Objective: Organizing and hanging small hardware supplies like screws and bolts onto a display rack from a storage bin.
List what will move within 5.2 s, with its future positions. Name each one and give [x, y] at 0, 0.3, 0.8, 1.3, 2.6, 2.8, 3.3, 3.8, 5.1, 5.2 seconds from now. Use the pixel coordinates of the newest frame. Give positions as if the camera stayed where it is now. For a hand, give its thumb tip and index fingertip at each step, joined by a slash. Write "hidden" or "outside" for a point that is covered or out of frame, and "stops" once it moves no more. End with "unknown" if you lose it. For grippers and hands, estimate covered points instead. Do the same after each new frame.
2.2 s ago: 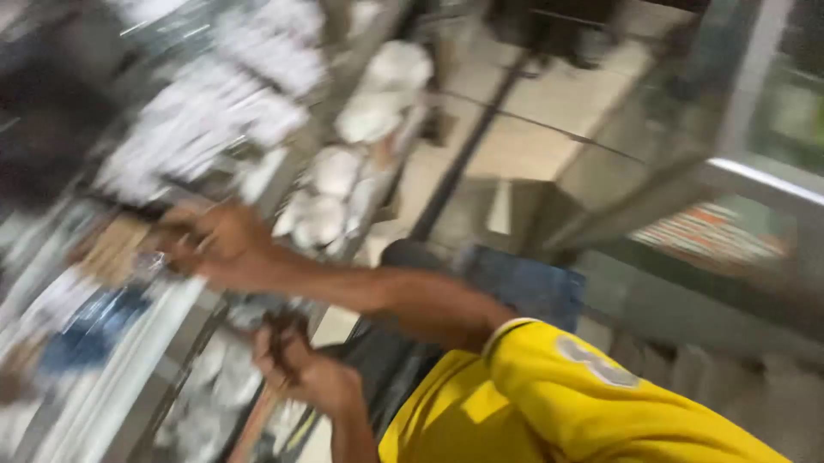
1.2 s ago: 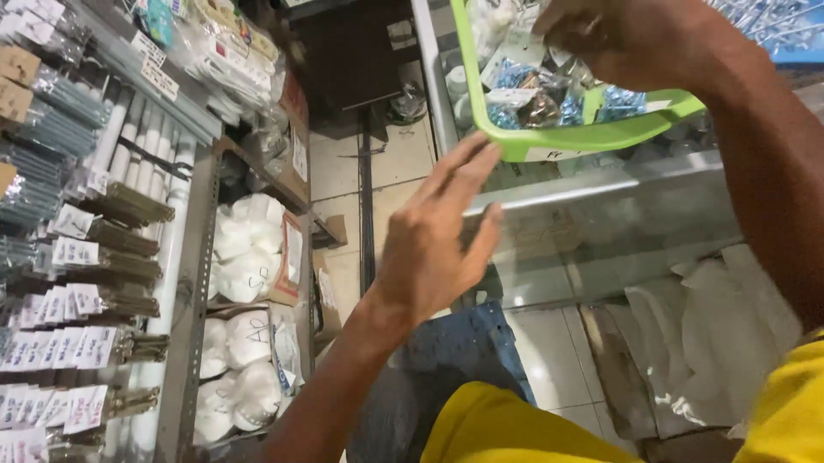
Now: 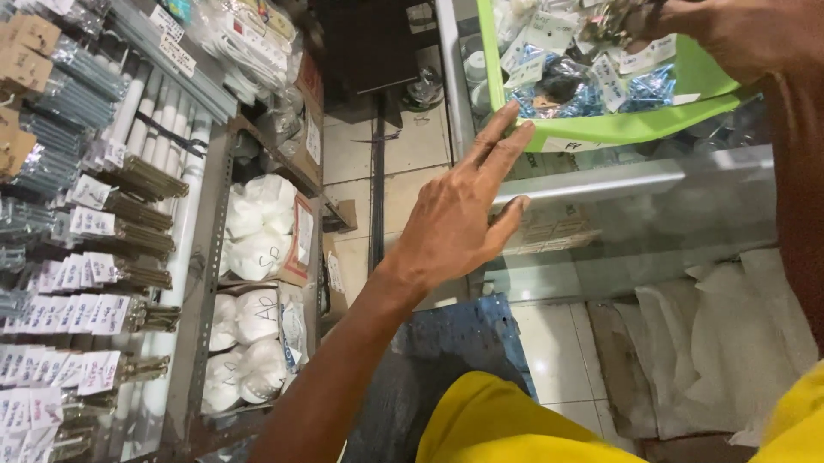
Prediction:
bag of brass screws with brown tag: [612, 23] [573, 94] [296, 411] outside outside outside outside stops
bag of blue screws with white tag: hidden hidden hidden hidden hidden hidden hidden hidden [589, 69] [588, 52]
left hand: [524, 200]/[527, 122] [515, 205]/[461, 136] [303, 445]/[286, 432] outside outside outside outside [352, 304]/[352, 287] [539, 153]/[539, 111] [545, 123]/[529, 61]
right hand: [680, 32]/[637, 43] [608, 80]/[636, 106] [309, 387]/[304, 375] outside outside outside outside [467, 222]/[452, 221] [594, 47]/[594, 44] [599, 37]/[606, 27]

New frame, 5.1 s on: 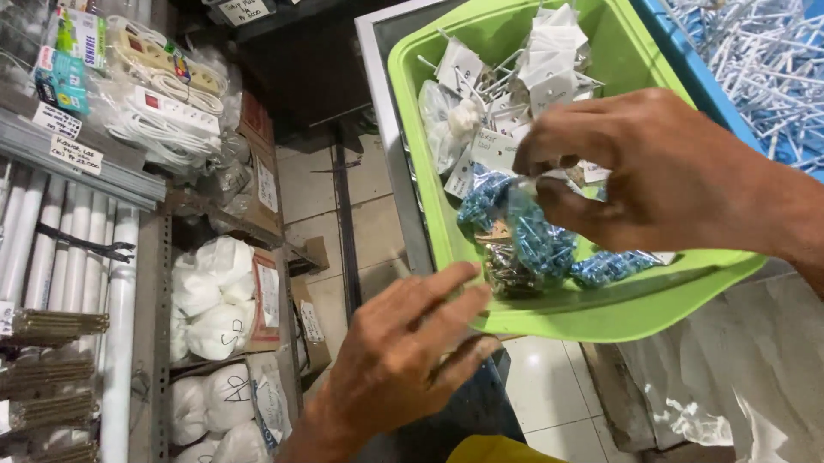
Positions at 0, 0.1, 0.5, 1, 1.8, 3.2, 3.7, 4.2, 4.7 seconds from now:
bag of blue screws with white tag: [538, 219] [534, 209] [541, 238] [371, 310] outside outside outside outside outside
left hand: [492, 331]/[484, 287] [491, 319]/[461, 253] [516, 225]/[515, 210] [312, 319]/[340, 316] outside outside outside outside outside
right hand: [540, 194]/[539, 188] [545, 192]/[551, 181] [569, 209]/[551, 169] outside outside outside outside outside outside

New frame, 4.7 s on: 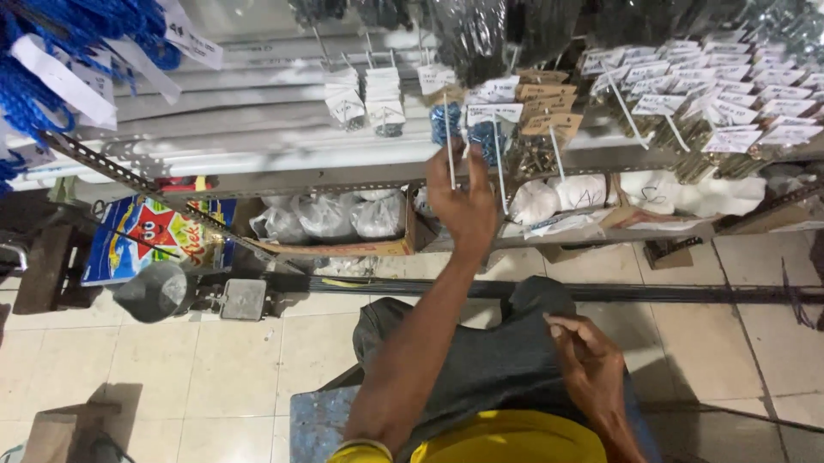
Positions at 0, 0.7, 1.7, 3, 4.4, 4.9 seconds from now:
bag of blue screws with white 12x25 tag: outside outside outside outside [494, 225] [520, 226]
left hand: [477, 148]/[463, 136] [768, 341]/[764, 335] outside outside [477, 213]/[483, 217] [503, 210]/[512, 220]
right hand: [561, 325]/[547, 317] outside outside outside/[808, 440] [528, 227]/[539, 211] [532, 239]/[537, 220]

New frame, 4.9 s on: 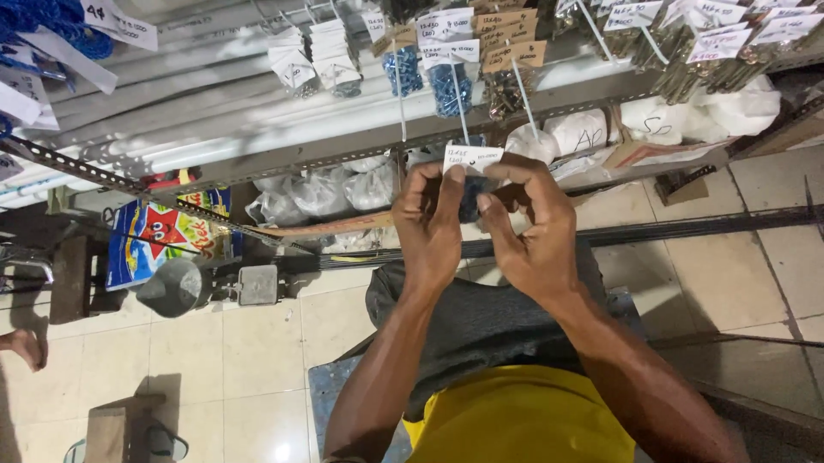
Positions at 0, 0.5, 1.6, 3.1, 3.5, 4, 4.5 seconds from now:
bag of brass screws with brown tag: [510, 75] [510, 75] [510, 75] [526, 127] [515, 107] stops
bag of blue screws with white 12x25 tag: [471, 183] [463, 122] [452, 82] stops
left hand: [453, 168]/[465, 178] [444, 108]/[450, 123] [460, 156]/[461, 151] [512, 128]/[504, 99] [515, 132]/[505, 123] [360, 133]/[349, 111] [389, 69]/[383, 37]
right hand: [488, 195]/[490, 174] [472, 170]/[471, 117] [514, 118]/[555, 75] [551, 118]/[548, 94] [539, 66]/[544, 41] [532, 86]/[537, 49] [529, 76]/[522, 57]

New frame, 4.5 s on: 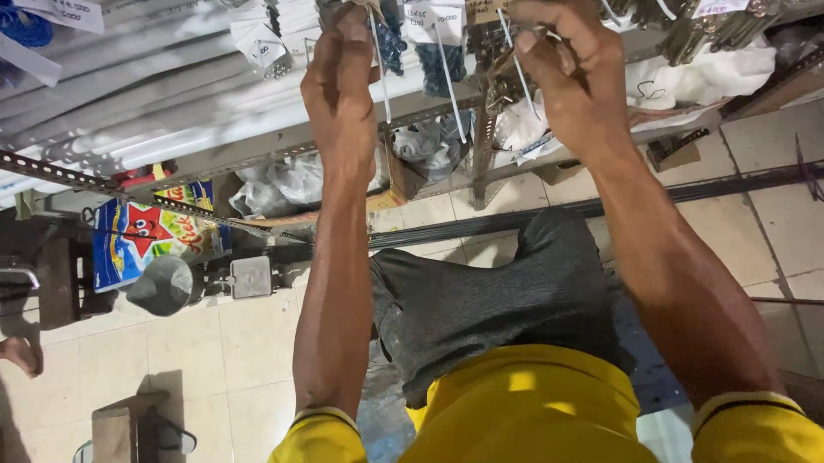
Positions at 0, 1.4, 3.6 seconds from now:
bag of brass screws with brown tag: [506, 71] [504, 47] hidden
left hand: [363, 39]/[355, 2] [505, 128]/[495, 84] outside
right hand: [520, 39]/[512, 18] [512, 36]/[518, 50] outside

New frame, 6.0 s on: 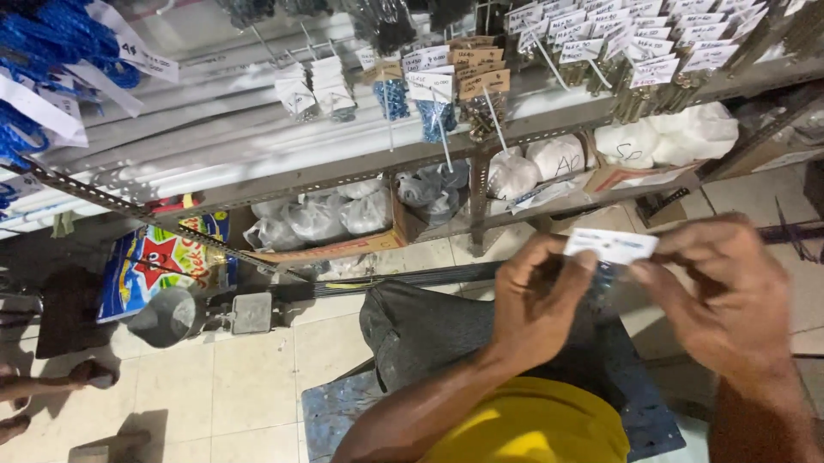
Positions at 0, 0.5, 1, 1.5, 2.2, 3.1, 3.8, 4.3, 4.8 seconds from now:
bag of blue screws with white 12x25 tag: [434, 107] [434, 107] [434, 107] [434, 107] [434, 107] [434, 107] [434, 107] [427, 109] [430, 128]
bag of blue screws with white tag: [605, 264] [495, 234] [410, 203] [437, 203] [476, 202] [486, 205] [422, 211] [420, 206] [411, 212]
left hand: [587, 261]/[589, 265] [477, 231]/[480, 242] [388, 200]/[395, 214] [420, 192]/[428, 205] [460, 191]/[466, 199] [465, 189]/[476, 206] [399, 197]/[413, 215] [401, 195]/[408, 209] [395, 202]/[404, 210]
right hand: [640, 270]/[660, 251] [521, 221]/[521, 213] [437, 212]/[424, 180] [461, 220]/[450, 185] [520, 197]/[513, 181] [516, 187]/[507, 197] [484, 163]/[472, 158] [455, 94]/[451, 75] [461, 117]/[459, 117]

